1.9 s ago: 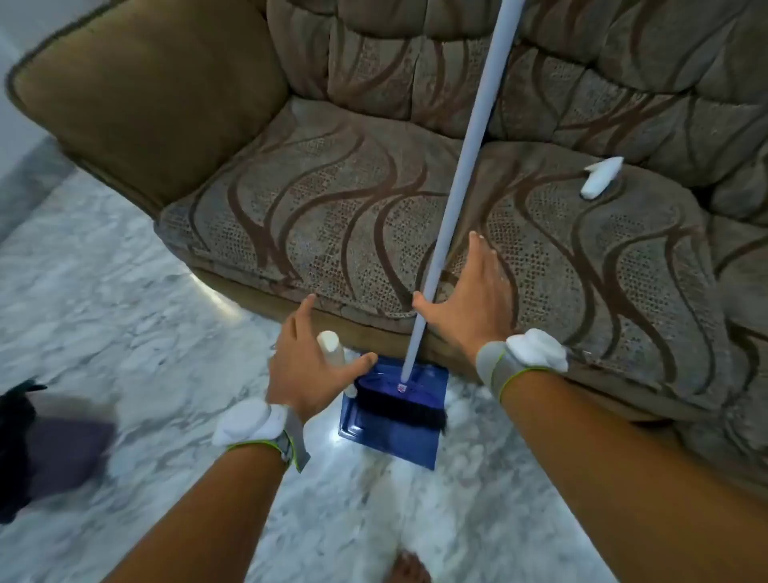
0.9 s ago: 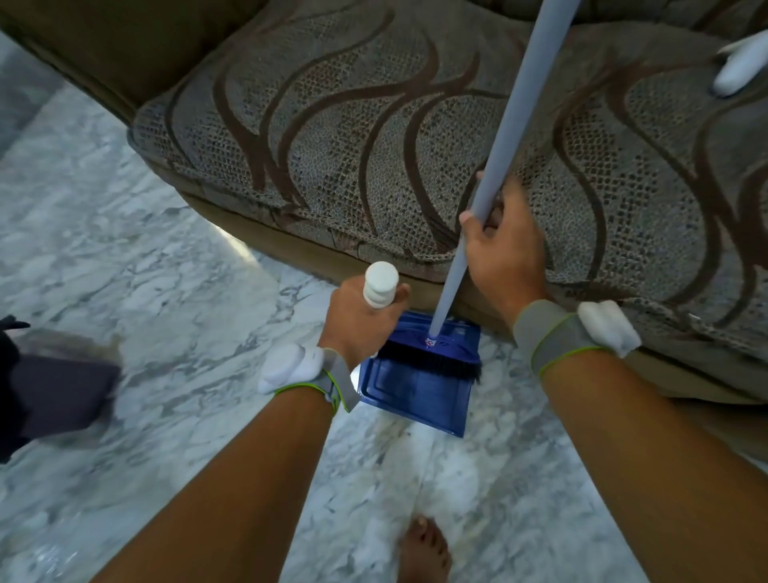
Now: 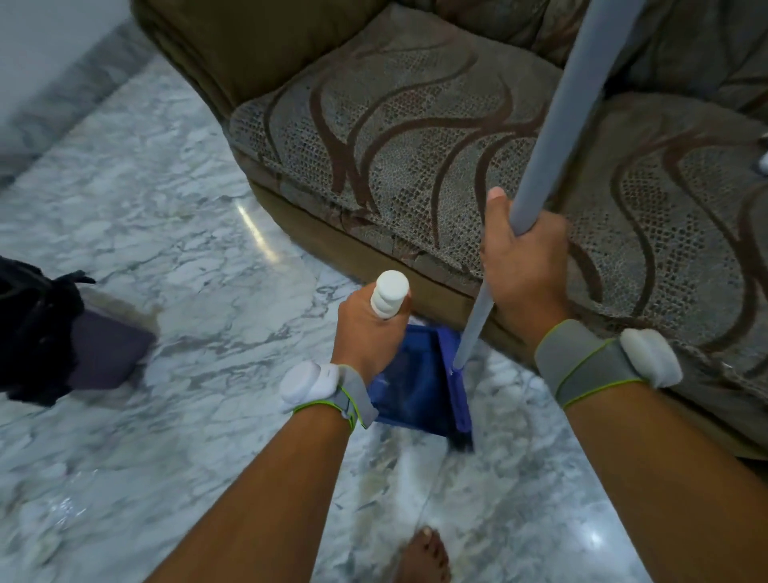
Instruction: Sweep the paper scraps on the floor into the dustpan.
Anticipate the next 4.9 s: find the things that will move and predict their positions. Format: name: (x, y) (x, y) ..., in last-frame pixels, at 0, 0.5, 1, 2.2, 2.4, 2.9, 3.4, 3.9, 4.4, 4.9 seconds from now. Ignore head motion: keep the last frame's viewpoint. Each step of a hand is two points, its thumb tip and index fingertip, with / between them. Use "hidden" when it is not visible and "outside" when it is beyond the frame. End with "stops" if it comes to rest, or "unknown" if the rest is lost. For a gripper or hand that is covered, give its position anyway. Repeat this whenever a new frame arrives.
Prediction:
blue broom with gray handle: (527, 207) outside hidden hidden hidden hidden hidden hidden hidden hidden
blue dustpan with white handle: (410, 380) (38, 469) outside outside outside outside outside outside outside outside
pile of white paper scraps: hidden (29, 540) (29, 540) (29, 540) (29, 540) outside outside outside outside outside
left hand: (405, 293)/(390, 314) (53, 327)/(13, 377) outside outside outside outside outside outside outside outside
right hand: (491, 187)/(497, 241) (43, 181)/(70, 245) outside outside outside outside outside outside unknown

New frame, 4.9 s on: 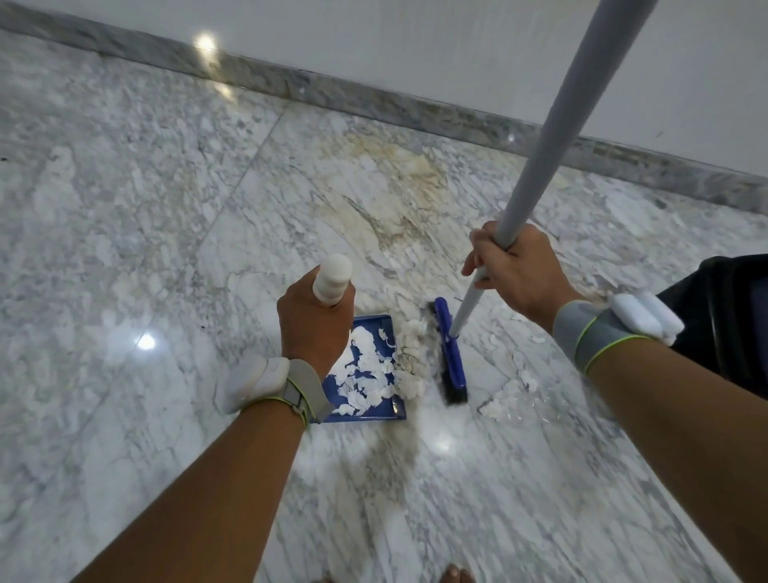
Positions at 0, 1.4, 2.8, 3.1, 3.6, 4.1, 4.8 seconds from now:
blue broom with gray handle: (511, 224) (577, 193) (695, 147) (621, 159) (592, 143) (745, 95) (745, 267)
blue dustpan with white handle: (358, 370) (407, 365) (456, 276) (450, 268) (447, 270) (444, 302) (481, 378)
pile of white paper scraps: (370, 373) (391, 363) (399, 325) (404, 328) (395, 329) (395, 332) (410, 373)
left hand: (342, 278)/(333, 305) (379, 281)/(370, 306) (451, 188)/(439, 209) (442, 185)/(428, 207) (438, 193)/(427, 215) (431, 220)/(421, 242) (465, 291)/(449, 318)
right hand: (473, 236)/(471, 271) (538, 201)/(528, 237) (657, 148)/(640, 184) (585, 163)/(578, 188) (548, 152)/(551, 179) (674, 106)/(667, 138) (712, 267)/(701, 309)

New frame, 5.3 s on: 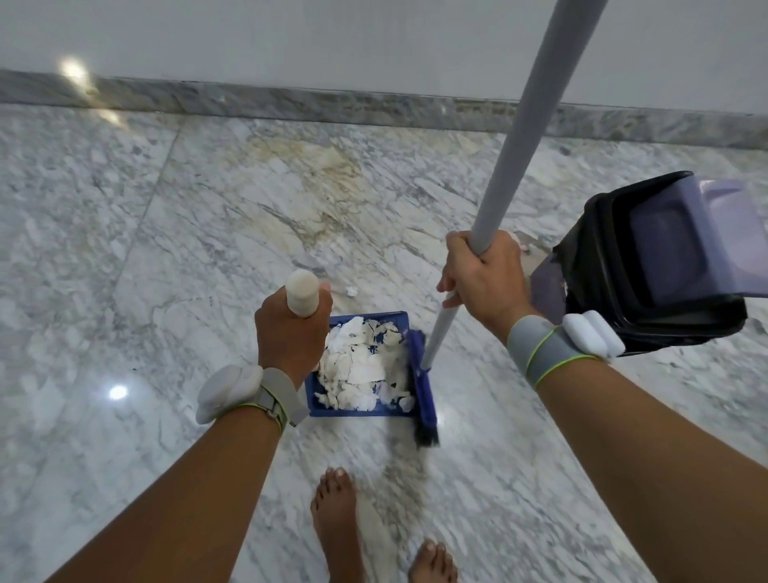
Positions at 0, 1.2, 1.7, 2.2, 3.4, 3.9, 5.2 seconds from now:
blue broom with gray handle: (484, 231) (358, 49) (342, 149) (362, 128) (412, 155) (449, 102) (369, 144)
blue dustpan with white handle: (359, 365) (252, 316) (247, 305) (261, 298) (304, 308) (315, 300) (307, 307)
pile of white paper scraps: (361, 365) (211, 304) (233, 306) (225, 287) (270, 297) (296, 294) (294, 308)
left hand: (320, 283)/(317, 307) (188, 242)/(195, 273) (189, 230)/(195, 259) (214, 225)/(217, 249) (264, 239)/(263, 265) (271, 223)/(270, 250) (264, 229)/(264, 256)
right hand: (449, 239)/(448, 271) (323, 61)/(322, 101) (316, 157)/(319, 189) (325, 141)/(324, 173) (376, 169)/(374, 203) (419, 110)/(418, 147) (339, 141)/(338, 182)

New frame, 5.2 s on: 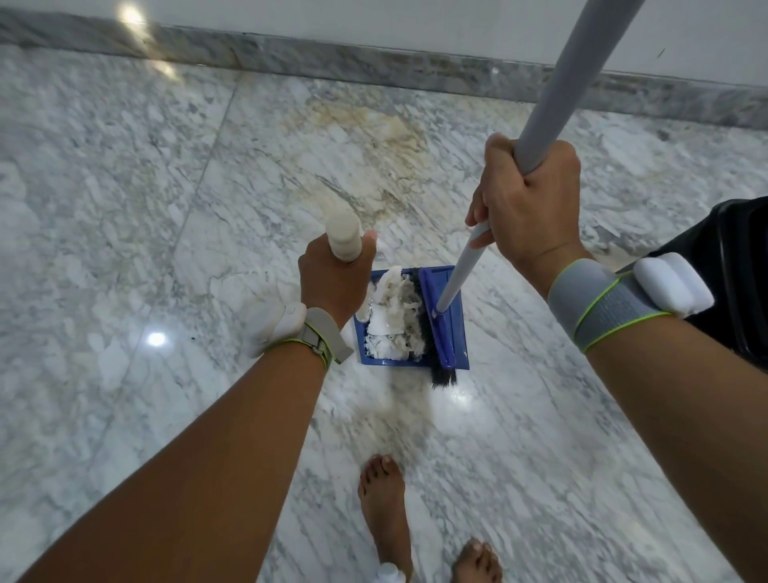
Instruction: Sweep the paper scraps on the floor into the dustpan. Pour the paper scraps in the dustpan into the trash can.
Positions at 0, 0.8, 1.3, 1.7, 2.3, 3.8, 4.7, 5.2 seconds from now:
blue dustpan with white handle: (406, 317) (754, 158) hidden hidden hidden hidden hidden hidden
pile of white paper scraps: (391, 317) (634, 185) hidden hidden hidden hidden hidden hidden
left hand: (368, 229)/(360, 256) outside unknown

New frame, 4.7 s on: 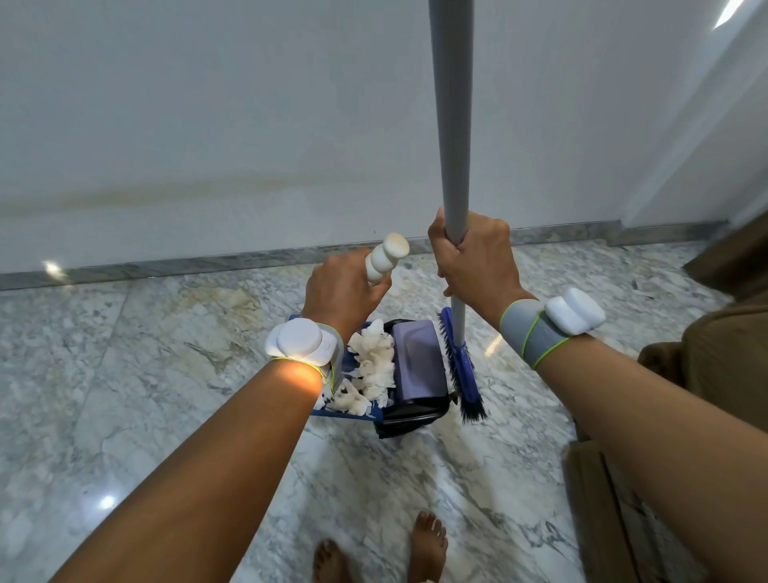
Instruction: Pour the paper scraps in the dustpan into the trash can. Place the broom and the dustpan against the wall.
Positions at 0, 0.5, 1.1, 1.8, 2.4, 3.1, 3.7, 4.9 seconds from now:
blue broom with gray handle: (456, 219) (456, 220) (458, 222) (451, 227) (443, 252) (405, 426) (399, 435) (324, 453)
blue dustpan with white handle: (348, 375) (347, 372) (351, 378) (351, 386) (311, 410) (298, 493) (313, 497) (287, 509)
pile of white paper scraps: (366, 369) (369, 373) (381, 361) (386, 388) stops
purple trash can swing lid: (420, 359) (420, 359) (418, 360) (416, 361) (411, 363) (401, 365) stops
left hand: (388, 268)/(377, 266) (384, 265)/(374, 267) (387, 267)/(374, 267) (392, 281)/(380, 279) (349, 311)/(338, 310) (306, 435)/(298, 446) (305, 461)/(298, 472) (278, 473)/(272, 486)
right hand: (435, 213)/(448, 247) (434, 212)/(445, 248) (436, 215)/(449, 251) (431, 220)/(443, 255) (422, 245)/(434, 281) (378, 425)/(396, 449) (381, 435)/(386, 452) (304, 462)/(313, 459)

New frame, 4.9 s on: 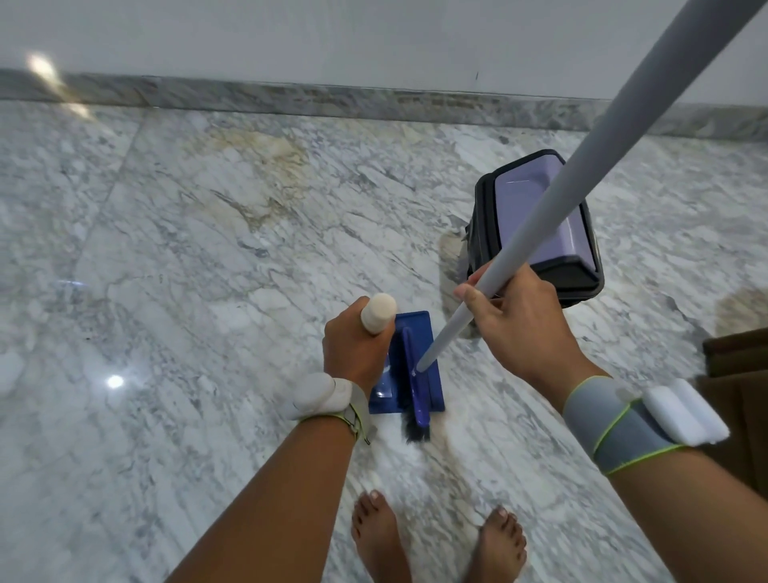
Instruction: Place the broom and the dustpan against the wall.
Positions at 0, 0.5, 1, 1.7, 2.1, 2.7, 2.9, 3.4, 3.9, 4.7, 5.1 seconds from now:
blue broom with gray handle: (502, 270) (468, 270) (483, 226) hidden hidden hidden hidden hidden hidden hidden hidden
blue dustpan with white handle: (396, 365) (398, 366) (412, 359) outside outside outside outside outside outside hidden hidden
purple trash can swing lid: (542, 219) (542, 219) (542, 219) (542, 219) (567, 215) (558, 218) (559, 217) (558, 214) (555, 212) (554, 211) (573, 210)
left hand: (386, 311)/(373, 329) (386, 314)/(378, 326) (401, 282)/(386, 302) unknown
right hand: (459, 283)/(473, 282) (428, 289)/(441, 287) (438, 244)/(459, 236) unknown

